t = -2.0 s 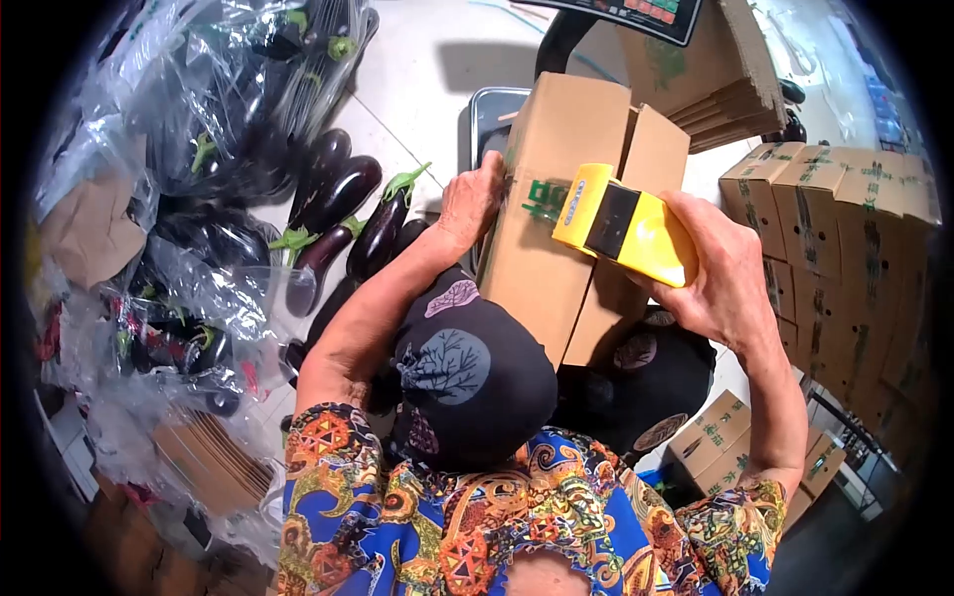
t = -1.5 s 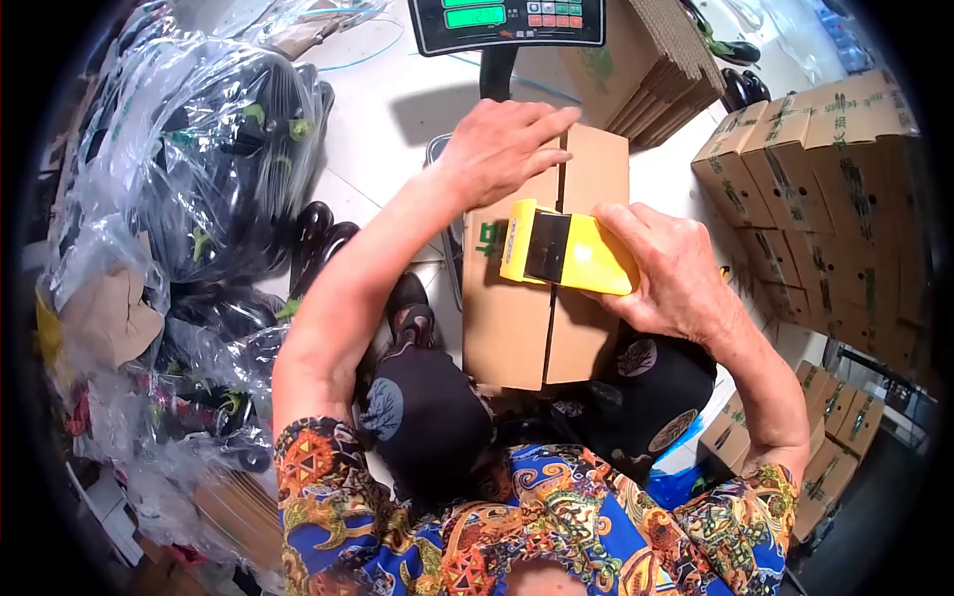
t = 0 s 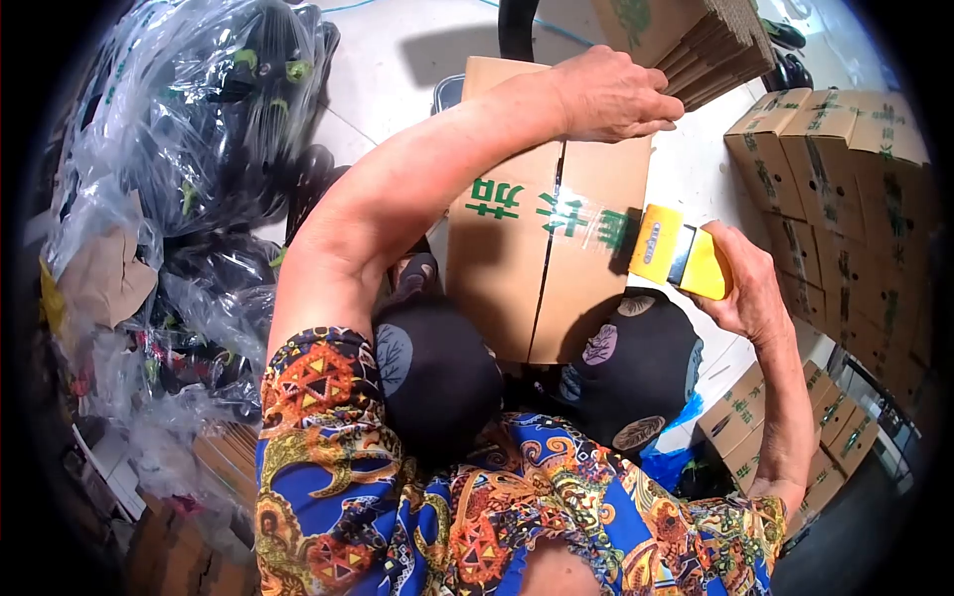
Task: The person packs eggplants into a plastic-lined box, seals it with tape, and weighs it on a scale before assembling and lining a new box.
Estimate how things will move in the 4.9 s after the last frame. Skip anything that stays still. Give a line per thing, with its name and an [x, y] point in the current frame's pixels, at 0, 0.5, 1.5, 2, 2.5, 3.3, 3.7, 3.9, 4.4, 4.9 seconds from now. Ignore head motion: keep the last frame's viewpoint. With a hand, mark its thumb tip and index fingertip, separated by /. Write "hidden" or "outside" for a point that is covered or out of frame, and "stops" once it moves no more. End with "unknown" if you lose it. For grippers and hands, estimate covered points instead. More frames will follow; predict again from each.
assembled cardboard box with green print: [549, 216] [543, 211] [513, 172] [518, 164] [523, 167] [541, 188] [521, 173] [512, 162] [505, 163] [494, 155]
yellow tape dispenser: [678, 253] [659, 239] [490, 128] [667, 245] [628, 223] [570, 151] [570, 161] [636, 206] [671, 267] [577, 187]
left hand: [665, 128]/[656, 112] [445, 128]/[464, 121] [462, 85]/[464, 77] [461, 82]/[459, 81] [460, 89]/[486, 111] [517, 65]/[511, 70] [492, 66]/[469, 71] [473, 66]/[447, 77] [462, 59]/[440, 72] [444, 58]/[428, 68]
right hand: [690, 285]/[703, 235] [654, 260]/[670, 230] [534, 157]/[553, 106] [675, 278]/[703, 250] [621, 247]/[645, 218] [615, 192]/[643, 155] [609, 207]/[641, 161] [651, 250]/[685, 219] [667, 284]/[686, 269] [588, 207]/[589, 186]

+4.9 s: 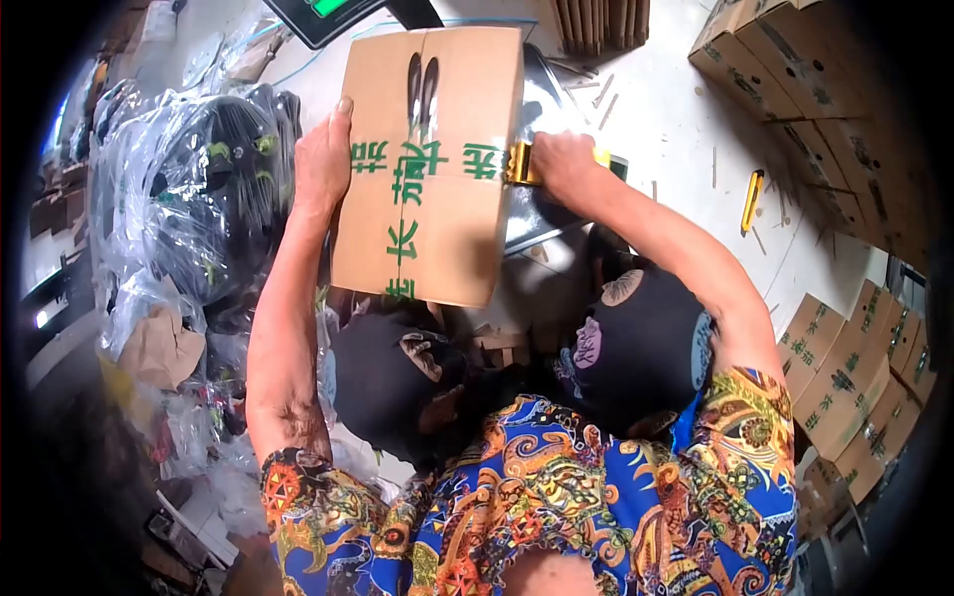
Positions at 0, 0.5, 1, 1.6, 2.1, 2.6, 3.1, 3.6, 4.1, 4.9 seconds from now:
assembled cardboard box with green print: [428, 164] [530, 177] [550, 195] [490, 167] [541, 186] [519, 169] stops
yellow tape dispenser: [534, 164] [730, 132] [626, 119] [634, 102] [731, 195] [676, 209] [568, 171] [495, 167] [458, 153] [437, 155]
left hand: [343, 104]/[348, 112] [536, 144]/[528, 74] [407, 192]/[417, 195] [365, 155]/[385, 158] [402, 103]/[412, 98] [407, 77]/[399, 73] [438, 114]/[497, 130] [377, 151]/[396, 155] [284, 166]/[302, 165] [318, 169]/[326, 170]
right hand: [552, 179]/[546, 159] [737, 116]/[728, 130] [621, 87]/[615, 107] [650, 73]/[624, 76] [757, 189]/[727, 172] [671, 215]/[678, 188] [558, 234]/[593, 127] [515, 231]/[528, 135] [497, 206]/[496, 124] [487, 189]/[464, 118]

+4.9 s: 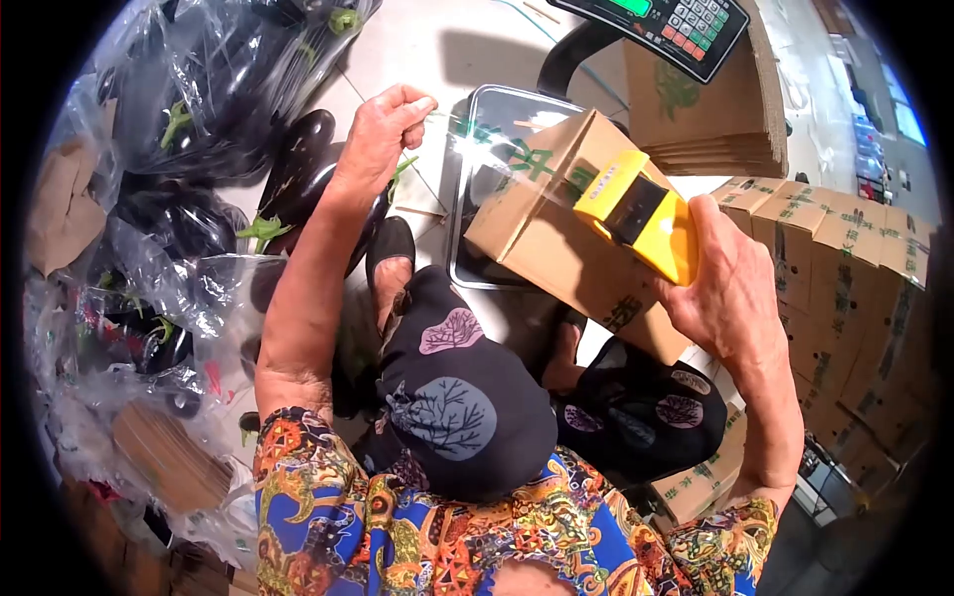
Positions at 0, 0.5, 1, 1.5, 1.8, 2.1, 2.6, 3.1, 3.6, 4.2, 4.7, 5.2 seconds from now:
assembled cardboard box with green print: [578, 231] [578, 231] [578, 231] [588, 238] [594, 242] [597, 230] [605, 234] [584, 231] [564, 212] [578, 219] [572, 226] [555, 214]
yellow tape dispenser: [638, 218] [619, 210] [637, 222] [644, 229] [643, 220] [699, 273] [705, 307] [658, 301] [616, 302] [634, 312] [640, 331] [640, 331]
left hand: [431, 100]/[433, 107] [509, 160]/[504, 163] [518, 122]/[511, 111] [560, 113]/[570, 124] [627, 135]/[600, 100] [568, 126]/[572, 105] [576, 109]/[551, 92] [549, 86]/[531, 73] [505, 92]/[511, 73] [541, 81]/[522, 73] [546, 86]/[513, 74] [524, 71]/[491, 63]
right hand: [664, 272]/[696, 227] [634, 254]/[671, 212] [639, 261]/[673, 220] [650, 272]/[685, 227] [660, 267]/[684, 216] [707, 313]/[728, 259] [693, 328]/[715, 306] [633, 318]/[661, 295] [605, 316]/[624, 303] [619, 330]/[641, 318] [610, 290]/[595, 282] [613, 303]/[615, 295]

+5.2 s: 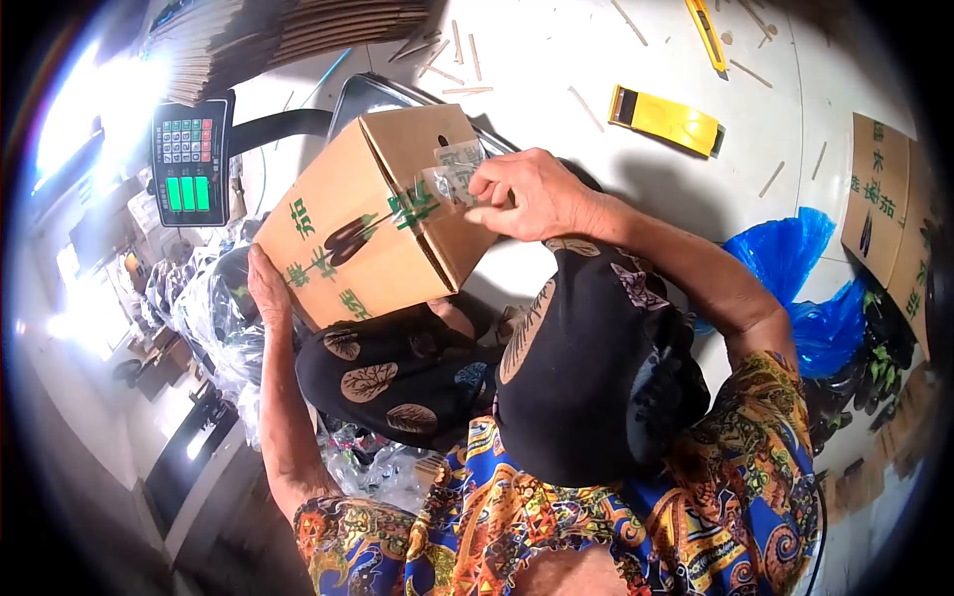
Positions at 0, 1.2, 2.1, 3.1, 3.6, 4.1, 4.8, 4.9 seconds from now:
left hand: [254, 249]/[265, 242] [454, 190]/[457, 176] [462, 191]/[458, 179] [477, 187]/[485, 171] [361, 137]/[363, 113] [431, 261]/[422, 214] [493, 234]/[459, 205] [496, 237]/[460, 208]
right hand: [477, 214]/[483, 196] [493, 194]/[489, 171] [516, 145]/[514, 139] [491, 153]/[490, 166] [548, 128]/[544, 148] [506, 148]/[506, 164] [484, 163]/[489, 175] [481, 161]/[487, 175]

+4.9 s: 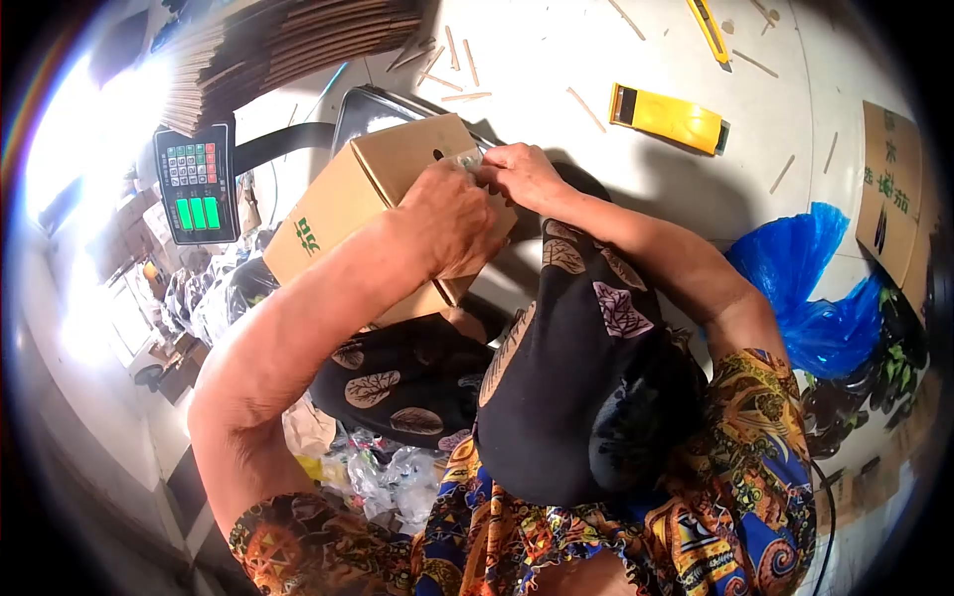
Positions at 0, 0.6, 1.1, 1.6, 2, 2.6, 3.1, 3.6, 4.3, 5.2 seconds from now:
assembled cardboard box with green print: [391, 216] [359, 252] [348, 249] [358, 254] [415, 203] [390, 234] [405, 240] [404, 243] [411, 244] [295, 308]
bundle of flattened cardboard boxes: [291, 51] [291, 51] [291, 51] [291, 51] [291, 51] [226, 67] [210, 98] [200, 98] [191, 102] [195, 86]
left hand: [492, 248]/[456, 219] [209, 189]/[246, 145] [275, 272]/[283, 255] [275, 281]/[308, 257] [374, 249]/[371, 245] [348, 233]/[368, 219] [347, 238]/[367, 221] [347, 250]/[365, 232] [350, 267]/[366, 250] [279, 256]/[255, 240]
right hand: [478, 171]/[486, 184] [487, 103]/[486, 110] [424, 125]/[420, 115] [440, 113]/[454, 98] [230, 134]/[178, 80] [223, 121]/[176, 82] [205, 162]/[169, 129] [187, 165]/[160, 125] [161, 171]/[150, 137] [291, 242]/[267, 204]

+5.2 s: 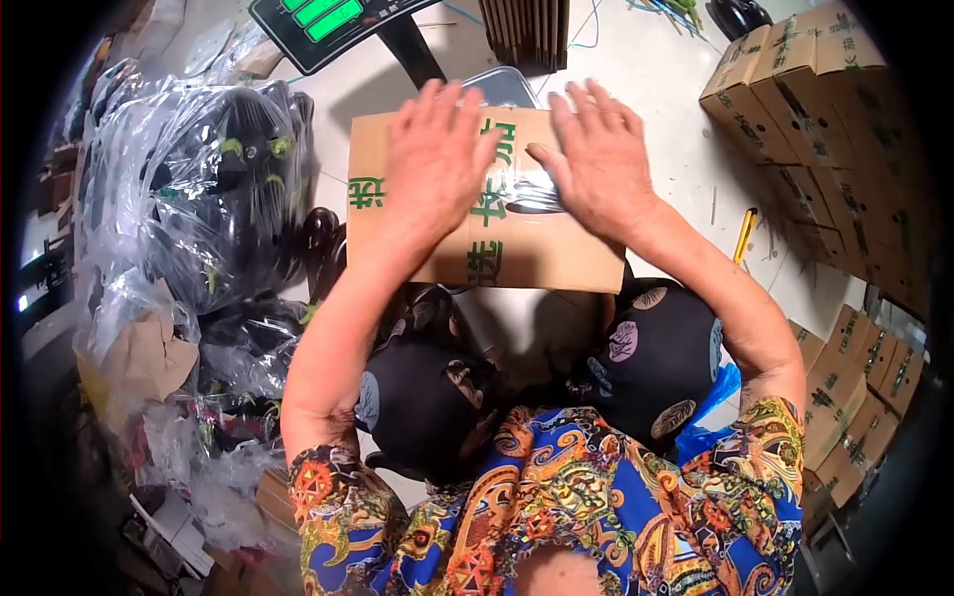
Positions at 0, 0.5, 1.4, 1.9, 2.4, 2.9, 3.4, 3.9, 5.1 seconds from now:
assembled cardboard box with green print: [486, 201] [482, 209] [656, 133] [700, 84] [707, 50] [702, 41] stops
single flattened cardboard box: hidden hidden hidden hidden hidden hidden outside outside [698, 124]
left hand: [486, 134]/[474, 90] [410, 133]/[386, 94] [470, 101]/[477, 92] [647, 80]/[618, 28] [660, 70]/[627, 25] [608, 103]/[599, 94] [597, 76]/[591, 73] outside outside
right hand: [539, 145]/[559, 96] [533, 148]/[547, 97] [718, 159]/[674, 148] [701, 166]/[666, 176] [711, 124]/[678, 122] outside outside outside [749, 173]/[758, 165]

